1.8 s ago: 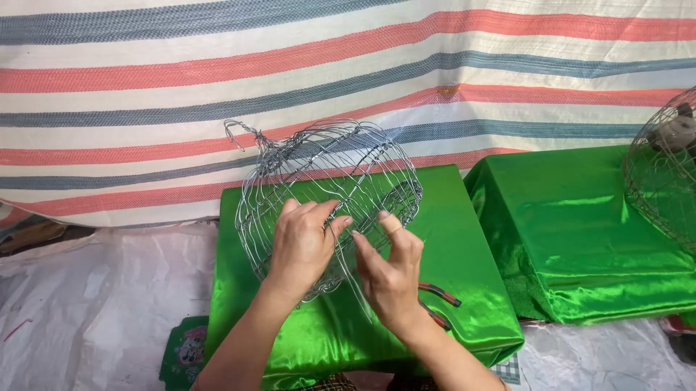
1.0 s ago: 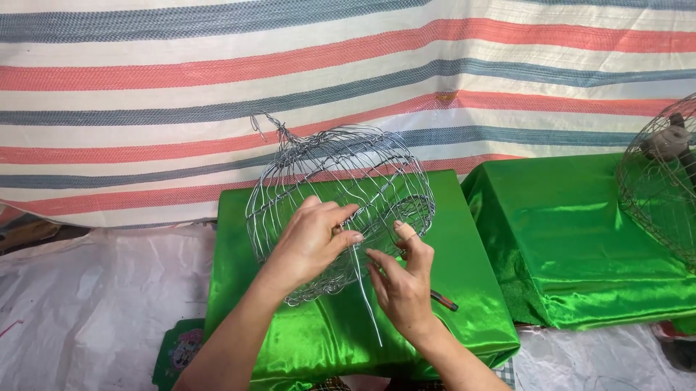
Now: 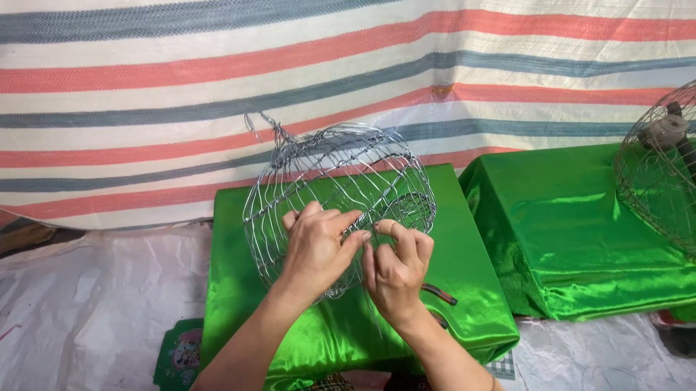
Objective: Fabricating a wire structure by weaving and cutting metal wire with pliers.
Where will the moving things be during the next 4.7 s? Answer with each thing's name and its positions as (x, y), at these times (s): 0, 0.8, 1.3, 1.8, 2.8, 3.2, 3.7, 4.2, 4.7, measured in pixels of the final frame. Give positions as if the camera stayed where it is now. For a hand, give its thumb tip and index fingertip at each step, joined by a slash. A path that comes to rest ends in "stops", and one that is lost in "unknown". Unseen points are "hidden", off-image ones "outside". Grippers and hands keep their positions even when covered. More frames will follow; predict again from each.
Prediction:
silver wire birdcage with hook: (337, 206) (331, 207) (338, 209) (335, 210) (335, 204) (332, 203) (321, 200) stops
red and black pliers: (432, 299) (432, 299) (432, 299) (432, 299) (415, 285) (422, 286) (415, 346) (384, 317) (381, 312)
left hand: (365, 237)/(359, 216) (363, 228)/(351, 204) (354, 240)/(357, 210) (357, 231)/(354, 204) (355, 228)/(350, 199) (347, 214)/(342, 194) (336, 216)/(327, 188) (337, 221)/(328, 193) (335, 221)/(329, 194)
right hand: (363, 238)/(375, 263) (367, 278)/(373, 284) (376, 274)/(387, 280) (379, 276)/(390, 267) (419, 305)/(429, 299) (429, 299)/(436, 303) outside/(414, 382) (387, 365)/(368, 336) (379, 349)/(374, 335)

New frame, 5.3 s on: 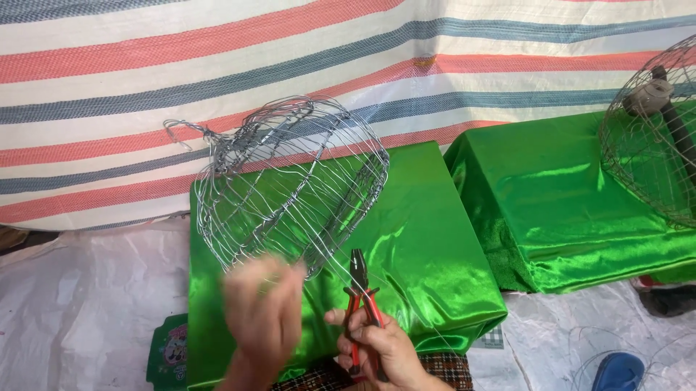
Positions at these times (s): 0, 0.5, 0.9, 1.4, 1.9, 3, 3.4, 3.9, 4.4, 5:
silver wire birdcage with hook: (291, 190) (319, 191) (336, 186) (348, 204) (353, 223) (339, 161) (334, 153) (336, 150) (338, 150) (336, 144)
red and black pliers: (360, 302) (386, 296) (384, 317) (389, 341) (385, 336) (409, 257) (404, 270) (446, 259) stops
left hand: (301, 279)/(302, 271) (384, 296)/(392, 255) (390, 306)/(397, 297) (399, 330)/(406, 319) (368, 337)/(380, 333) (347, 200)/(344, 205) (343, 183)/(343, 189) (347, 174)/(346, 181) (354, 174)/(353, 182) (354, 164)/(352, 167)
right hand: (356, 335)/(356, 328) (384, 333)/(385, 312) (398, 340)/(369, 334) (399, 364)/(378, 353) (392, 350)/(372, 355) (409, 277)/(419, 259) (401, 259)/(407, 250) (366, 175)/(362, 153) (371, 173)/(364, 155) (378, 211)/(375, 205)

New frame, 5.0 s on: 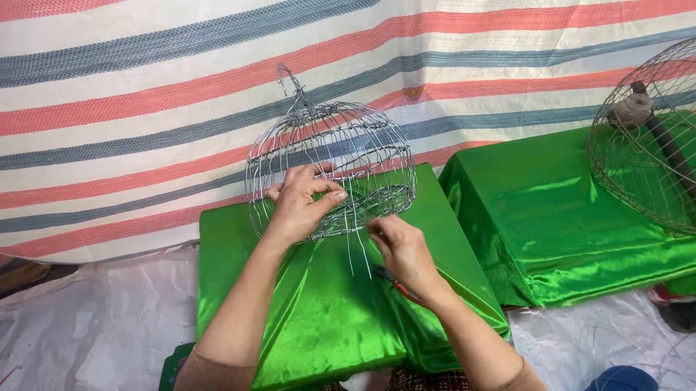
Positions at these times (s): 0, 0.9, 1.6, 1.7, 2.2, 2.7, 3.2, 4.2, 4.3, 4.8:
silver wire birdcage with hook: (331, 172) (331, 175) (328, 173) (326, 174) (335, 213) (336, 216) (338, 221) (343, 223) stops
left hand: (343, 193)/(343, 195) (356, 189)/(329, 160) (366, 187)/(338, 156) (365, 185)/(336, 151) (341, 182)/(315, 158) (345, 197)/(318, 179) (348, 207)/(320, 186) (348, 212)/(326, 189) stops
right hand: (369, 235)/(366, 229) (359, 239)/(355, 243) (357, 234)/(361, 228) (355, 235)/(360, 227) (353, 245)/(360, 235) (365, 254)/(366, 244) (363, 265)/(378, 254) (370, 282)/(370, 273) (369, 282)/(371, 276) (374, 279)/(376, 278)

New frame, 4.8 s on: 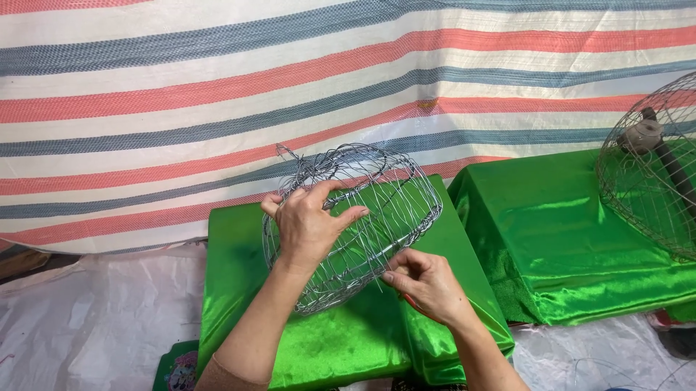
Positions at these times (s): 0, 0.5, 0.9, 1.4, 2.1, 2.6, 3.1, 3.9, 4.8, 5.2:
silver wire birdcage with hook: (350, 224) (351, 224) (326, 211) (320, 215) (337, 225) (335, 228) (330, 222) (344, 231) stops
left hand: (367, 212)/(346, 188) (366, 209)/(343, 186) (355, 197)/(329, 169) (317, 204)/(310, 173) (330, 230)/(334, 224) (324, 234)/(330, 220) (324, 221)/(314, 191) (343, 245)/(331, 208) (354, 247)/(351, 215) (356, 245)/(352, 225)
right hand: (385, 277)/(387, 277) (386, 277)/(383, 263) (435, 271)/(425, 255) (414, 302)/(397, 288) (354, 300)/(345, 292) (360, 284)/(350, 274) (413, 304)/(400, 294) (395, 267)/(386, 258) (390, 256)/(381, 244) (392, 254)/(386, 235)

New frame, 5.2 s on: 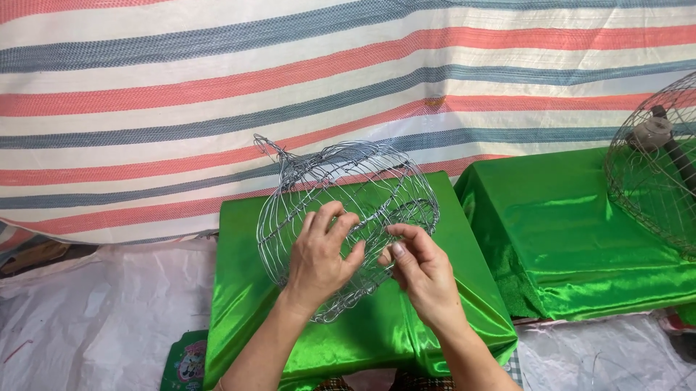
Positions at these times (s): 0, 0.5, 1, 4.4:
silver wire birdcage with hook: (347, 225) (354, 239) (353, 245) (329, 247)
left hand: (359, 240)/(355, 220) (366, 281)/(344, 266) (362, 287)/(362, 279) outside
right hand: (394, 249)/(388, 230) (409, 275)/(402, 252) (389, 279)/(386, 275) outside

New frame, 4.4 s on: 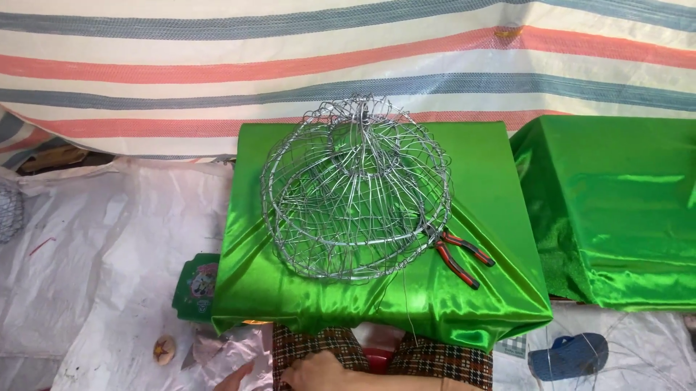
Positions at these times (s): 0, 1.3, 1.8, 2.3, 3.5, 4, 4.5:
red and black pliers: (454, 251) (454, 251) (454, 251) (454, 251) (441, 260) stops
right hand: (293, 388)/(292, 377) (292, 388)/(294, 384) (306, 359)/(315, 373) (316, 377)/(314, 332) (452, 265)/(460, 252) (439, 275)/(455, 254) (445, 280)/(455, 274)

